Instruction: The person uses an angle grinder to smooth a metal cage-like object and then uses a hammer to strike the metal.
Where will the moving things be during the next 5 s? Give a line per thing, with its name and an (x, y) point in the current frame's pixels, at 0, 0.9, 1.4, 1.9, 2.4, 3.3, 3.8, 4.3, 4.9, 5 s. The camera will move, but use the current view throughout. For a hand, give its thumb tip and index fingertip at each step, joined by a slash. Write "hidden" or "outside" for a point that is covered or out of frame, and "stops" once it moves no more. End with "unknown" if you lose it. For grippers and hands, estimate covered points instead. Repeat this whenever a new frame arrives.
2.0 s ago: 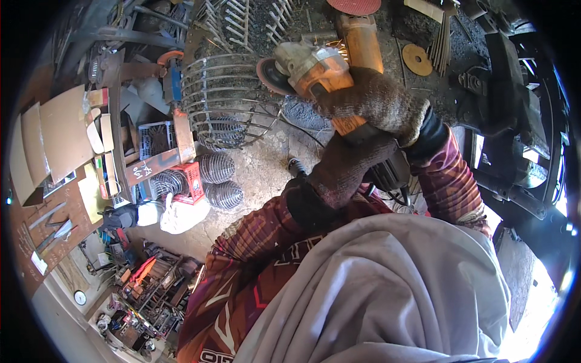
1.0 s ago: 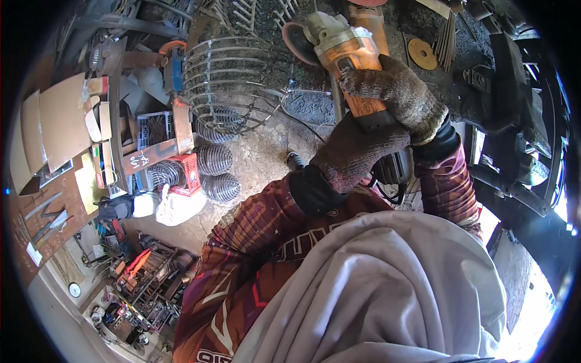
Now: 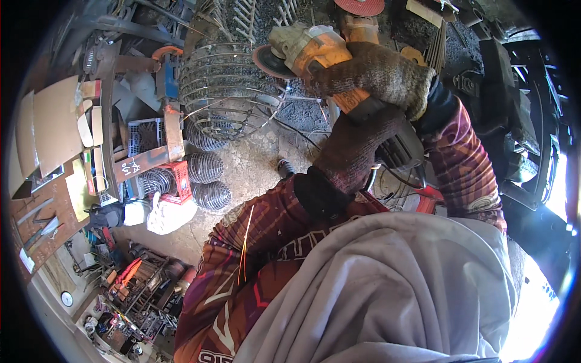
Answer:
small orange angle grinder with black rear grip: (343, 83) (360, 87) (339, 109) (339, 113) (354, 87) (333, 140) (330, 131) (333, 131) (323, 141) (320, 140)
left hand: (393, 115)/(395, 108) (412, 120)/(410, 112) (384, 147)/(387, 142) (376, 153)/(380, 143) (400, 110)/(398, 101) (372, 181)/(377, 175) (371, 177)/(374, 162) (370, 168)/(374, 160) (353, 183)/(361, 176) (350, 185)/(359, 177)
right hand: (284, 61)/(277, 47) (287, 59)/(289, 54) (312, 91)/(306, 81) (323, 112)/(322, 100) (325, 70)/(313, 65) (322, 149)/(314, 125) (316, 134)/(315, 115) (316, 132)/(315, 118) (304, 146)/(312, 119) (303, 147)/(312, 121)

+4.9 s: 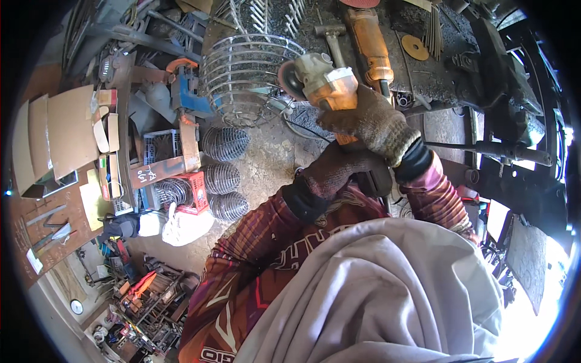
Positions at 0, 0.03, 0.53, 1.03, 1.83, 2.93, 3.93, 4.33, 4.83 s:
small orange angle grinder with black rear grip: (340, 118) (338, 117) (333, 140) (326, 133) (353, 116) (324, 161) (308, 151) (305, 157) (312, 164)
left hand: (373, 156)/(381, 151) (371, 158)/(378, 153) (349, 192)/(359, 177) (341, 185)/(353, 169) (397, 151)/(399, 142) (348, 203)/(354, 193) (318, 195)/(333, 184) (311, 201)/(330, 192) (325, 215)/(339, 202)
right hand: (323, 123)/(329, 101) (322, 123)/(329, 103) (313, 148)/(336, 121) (309, 140)/(320, 121) (292, 84)/(292, 77) (310, 171)/(317, 149) (290, 164)/(322, 133) (283, 177)/(310, 144) (292, 178)/(311, 153)

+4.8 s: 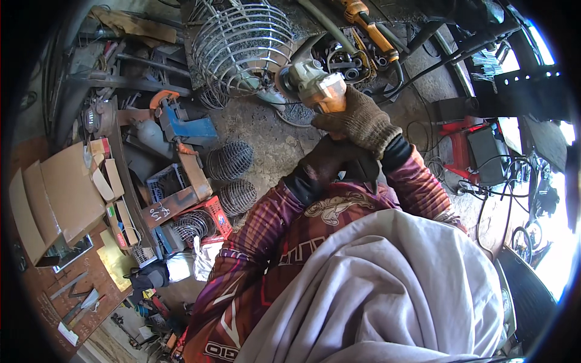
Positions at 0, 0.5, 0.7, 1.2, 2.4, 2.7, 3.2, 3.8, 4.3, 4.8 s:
small orange angle grinder with black rear grip: (330, 105) (347, 110) (348, 112) (335, 103) (154, 101) (165, 79) (169, 49) (189, 32) (185, 26) (179, 23)
left hand: (364, 153)/(371, 138) (378, 158)/(379, 145) (374, 158)/(373, 143) (376, 138)/(371, 124) (172, 114)/(164, 105) (183, 96)/(171, 85) (180, 62)/(173, 63) (197, 48)/(181, 48) (193, 42)/(182, 43) (186, 36)/(177, 39)
right hand: (316, 121)/(324, 98) (338, 125)/(343, 99) (342, 126)/(341, 93) (333, 130)/(316, 76) (364, 179)/(368, 189) (351, 182)/(357, 187) (364, 159)/(365, 168) (365, 165)/(364, 174) (363, 164)/(363, 174) (362, 159)/(361, 168)

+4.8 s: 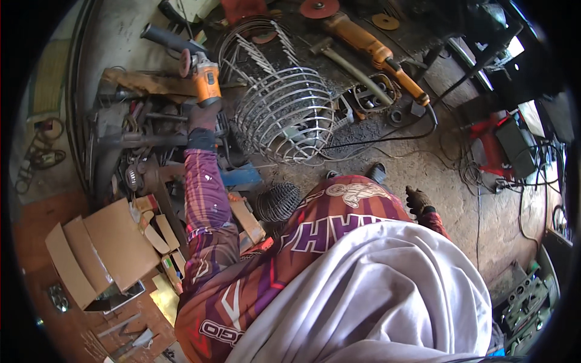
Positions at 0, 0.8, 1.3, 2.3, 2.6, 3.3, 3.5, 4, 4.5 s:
small orange angle grinder with black rear grip: (207, 89) (183, 147) (359, 88) outside outside outside outside (396, 0) (396, 0)
left hand: (219, 102)/(209, 105) (214, 159)/(208, 148) (393, 149)/(377, 113) outside outside (385, 8)/(373, 1) (399, 12)/(388, 5) (392, 144)/(372, 122) (280, 79)/(250, 79)
right hand: (406, 186)/(406, 195) (411, 194)/(412, 203) (426, 179)/(426, 187) (455, 186)/(452, 193) (455, 191)/(453, 199) (461, 184)/(460, 191) (462, 174)/(462, 181) (444, 123)/(438, 125) (430, 91)/(415, 99)

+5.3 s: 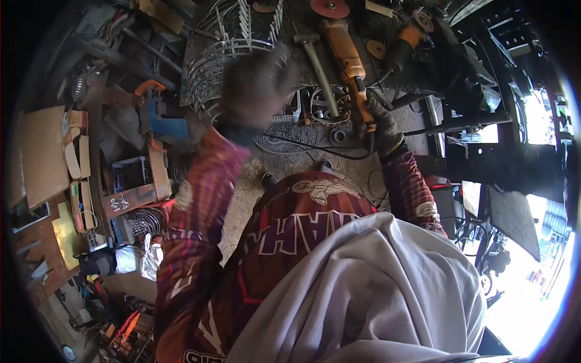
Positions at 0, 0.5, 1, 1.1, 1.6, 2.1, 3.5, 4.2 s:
large orange angle grinder with red disc: (349, 56) (361, 50) (397, 57) (392, 63) (370, 106) (363, 103) (354, 104) (350, 101)
left hand: (296, 73)/(280, 58) (341, 93)/(314, 76) (374, 102)/(361, 86) (409, 112)/(400, 89) (392, 128)/(392, 112) (388, 119)/(383, 107) (367, 114)/(372, 104) (363, 113)/(370, 105)
right hand: (370, 102)/(358, 102) (379, 111)/(369, 106) (406, 136)/(402, 114) (400, 140)/(404, 114) (394, 182)/(389, 158) (389, 148)/(385, 125) (359, 117)/(357, 100) (359, 119)/(358, 102)

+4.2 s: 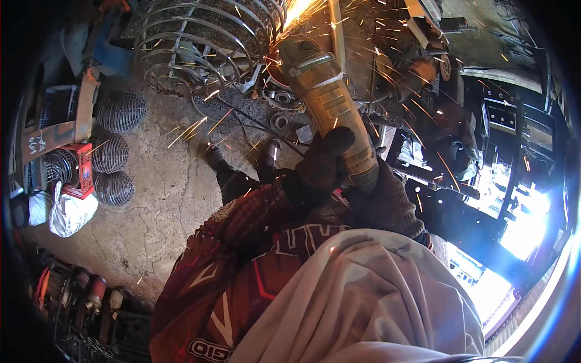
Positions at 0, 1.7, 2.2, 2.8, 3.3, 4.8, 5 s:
large orange angle grinder with red disc: (334, 111) (337, 118) (368, 155) (330, 149) (335, 171) (362, 67) (357, 69)
left hand: (347, 134)/(354, 125) (343, 133)/(352, 130) (384, 197)/(385, 159) (349, 217)/(353, 146) (196, 182)/(247, 146) (260, 4)/outside outside
right hand: (326, 128)/(333, 109) (333, 160)/(340, 140) (329, 220)/(331, 204) (291, 222)/(305, 189) (248, 258)/(256, 203) (338, 116)/(347, 111) (336, 116)/(345, 110)

